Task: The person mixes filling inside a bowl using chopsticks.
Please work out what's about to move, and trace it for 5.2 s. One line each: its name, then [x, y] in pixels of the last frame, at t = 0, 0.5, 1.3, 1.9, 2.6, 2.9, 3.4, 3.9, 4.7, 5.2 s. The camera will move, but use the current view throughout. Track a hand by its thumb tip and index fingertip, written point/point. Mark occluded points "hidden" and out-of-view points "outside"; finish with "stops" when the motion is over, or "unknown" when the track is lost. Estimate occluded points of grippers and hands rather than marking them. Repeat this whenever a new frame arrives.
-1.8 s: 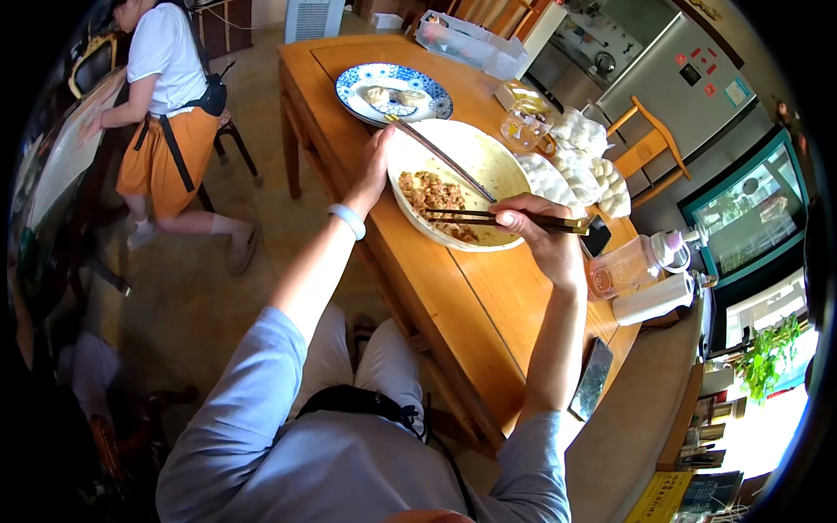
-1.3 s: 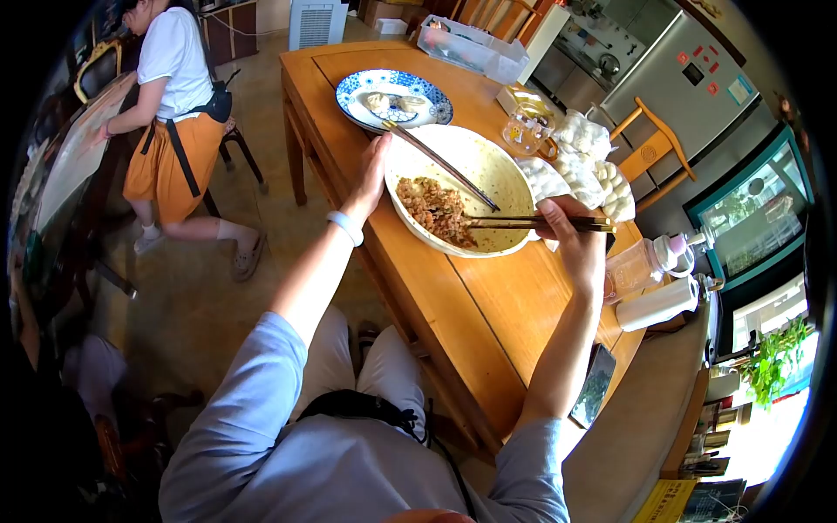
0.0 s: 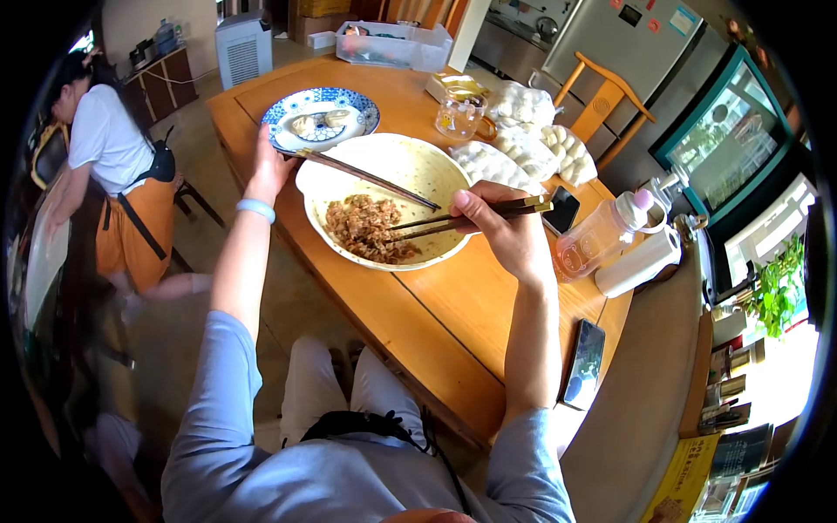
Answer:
dark chopsticks with gold ends: [468, 218] [480, 216] [416, 230] [458, 238] [446, 236] [434, 235] [416, 231] [421, 224] [439, 234] [437, 245]
large cream mixing bowl of filling: [385, 201] [385, 201] [376, 205] stops
blue and white plate with dumplings: [320, 122] [359, 101] stops
left hand: [266, 121]/[288, 118] [293, 115]/[318, 130] [298, 163]/[326, 156] [302, 164]/[324, 155] [298, 165]/[328, 168] [302, 163]/[327, 159] [299, 163]/[327, 158] stops
right hand: [458, 193]/[458, 211] [468, 190]/[466, 207] [417, 203]/[415, 217] [463, 199]/[463, 216] [464, 199]/[459, 220] [444, 203]/[443, 220] [418, 209]/[414, 222] [423, 205]/[421, 213] [450, 203]/[445, 221] [456, 218]/[449, 234]

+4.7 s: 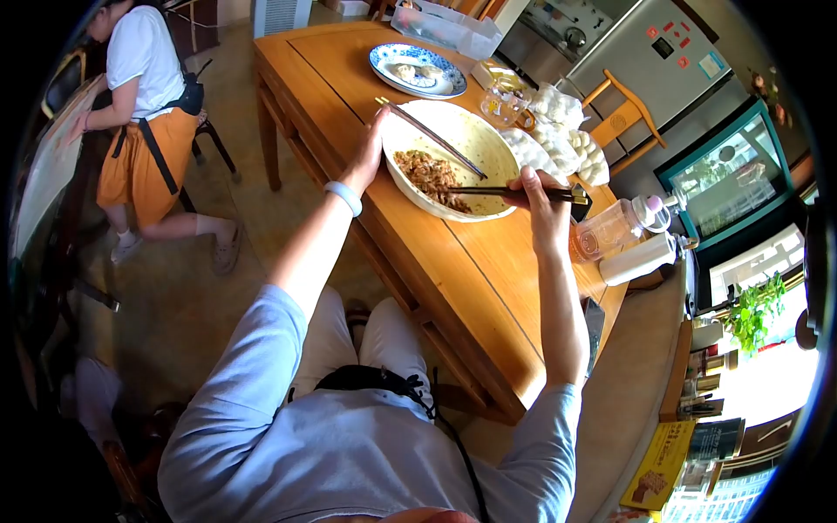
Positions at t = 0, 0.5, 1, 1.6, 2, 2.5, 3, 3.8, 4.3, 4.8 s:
dark chopsticks with gold ends: [513, 192] [513, 199] [490, 172] [515, 200] [488, 202] [507, 221] [470, 189] [474, 177] [515, 182] [481, 171]
right hand: [529, 168]/[516, 183] [535, 180]/[522, 193] [502, 163]/[491, 171] [531, 175]/[519, 189] [485, 192]/[479, 197] [519, 214]/[508, 216] [491, 179]/[481, 185] [496, 163]/[486, 171] [539, 164]/[528, 176] [500, 159]/[488, 163]

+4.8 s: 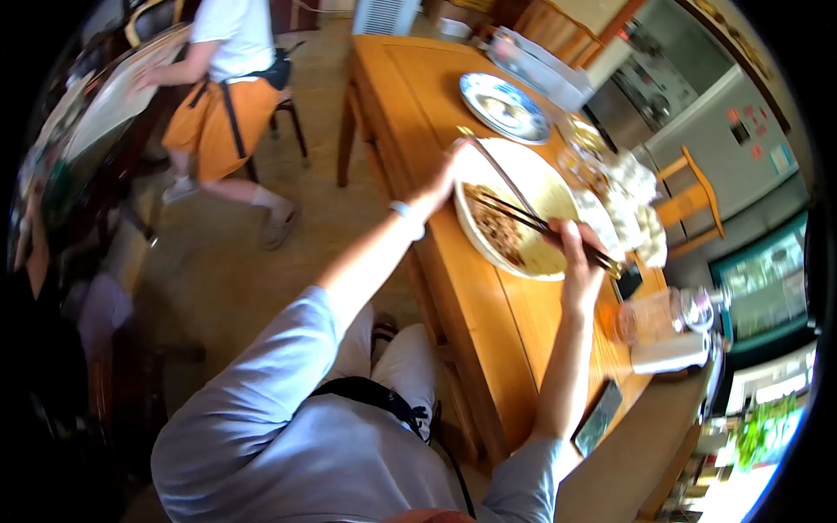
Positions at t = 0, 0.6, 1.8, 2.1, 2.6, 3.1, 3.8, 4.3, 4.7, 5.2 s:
dark chopsticks with gold ends: [545, 230] [587, 266] [561, 236] [553, 240] [567, 246] [553, 237] [476, 164] [492, 151] [474, 148] [495, 158]
left hand: [464, 143]/[479, 148] [462, 141]/[475, 142] [461, 141]/[471, 141] [461, 142]/[472, 142] [464, 141]/[475, 142] [513, 224]/[524, 196] [494, 170]/[486, 174] [507, 165]/[497, 167] [489, 163]/[482, 163] [513, 176]/[506, 177]
right hand: [567, 224]/[554, 225] [597, 244]/[585, 256] [587, 224]/[567, 230] [559, 232]/[548, 237] [582, 232]/[568, 238] [554, 222]/[555, 229] [607, 252]/[605, 248] [601, 261]/[601, 255] [597, 261]/[597, 254] [590, 263]/[591, 257]

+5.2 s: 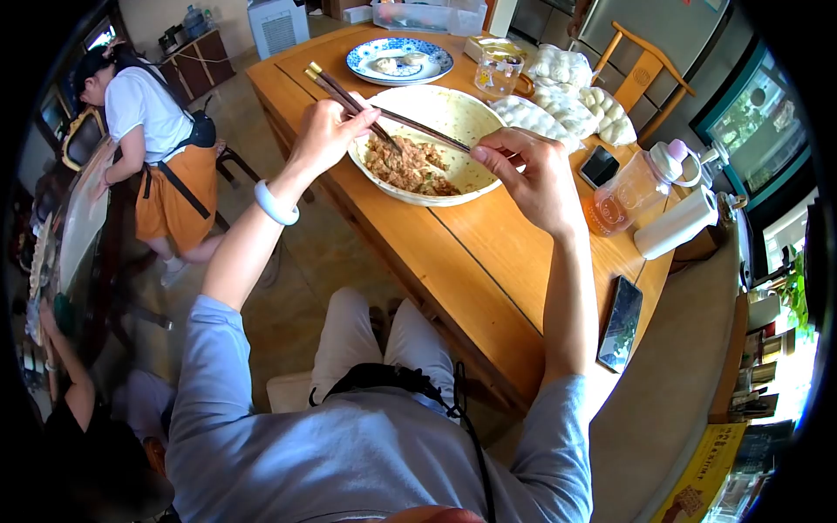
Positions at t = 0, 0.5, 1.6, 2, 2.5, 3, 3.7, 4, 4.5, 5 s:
dark chopsticks with gold ends: [354, 109] [368, 134] [348, 124] [354, 132] [348, 121] [345, 117] [347, 127] [353, 131] [354, 124] [352, 121]
left hand: [378, 115]/[377, 119] [395, 148]/[393, 148] [371, 128]/[369, 130] [373, 129]/[376, 128] [369, 122]/[374, 121] [367, 117]/[369, 114] [368, 126]/[369, 122] stops

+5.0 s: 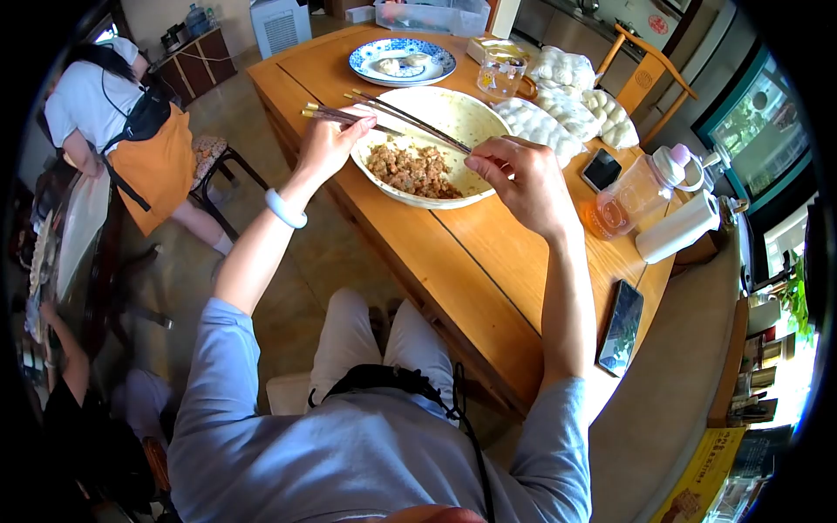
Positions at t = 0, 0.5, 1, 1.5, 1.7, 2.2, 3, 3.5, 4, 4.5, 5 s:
dark chopsticks with gold ends: [353, 122] [376, 127] [466, 163] [474, 159] [484, 153] [489, 155] [455, 151] [435, 143] [441, 141] [445, 135] [451, 144]
left hand: [373, 124]/[374, 121] [397, 130]/[401, 128] [452, 171]/[457, 157] [352, 118]/[342, 113] [343, 121]/[352, 116] [346, 127]/[355, 119] stops
right hand: [477, 164]/[477, 157] [480, 164]/[482, 158] [457, 154]/[462, 140] [479, 143]/[484, 145] [488, 137]/[491, 141] [489, 136]/[493, 142] [463, 140]/[465, 138] [447, 135]/[445, 136] [459, 124]/[450, 130] [463, 128]/[458, 131] [467, 126]/[461, 132]

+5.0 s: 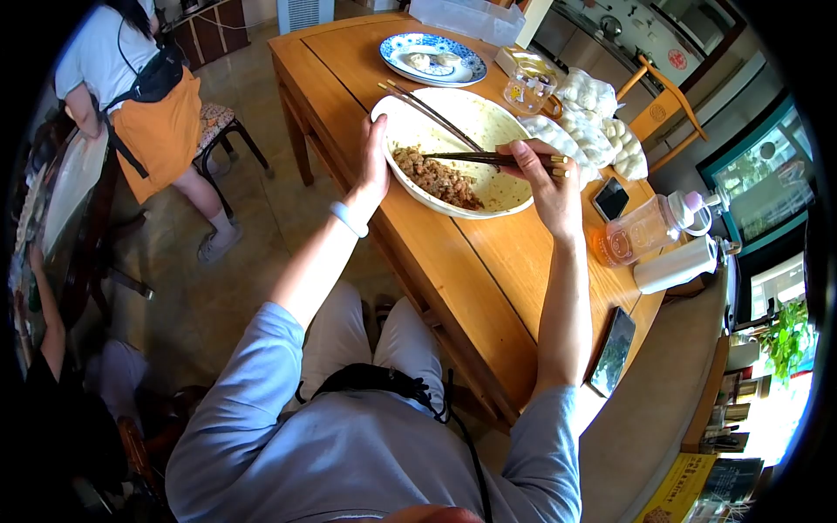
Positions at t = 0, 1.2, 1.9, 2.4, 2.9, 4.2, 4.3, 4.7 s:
dark chopsticks with gold ends: [494, 158] [521, 171] [545, 190] [500, 159] [509, 160] [535, 186] [539, 197] [514, 170]
right hand: [515, 144]/[505, 147] [539, 162]/[537, 160] [578, 155]/[563, 170] [552, 143]/[531, 154] [553, 145]/[533, 151] [593, 158]/[569, 172] [583, 161]/[562, 175] [566, 148]/[542, 159]

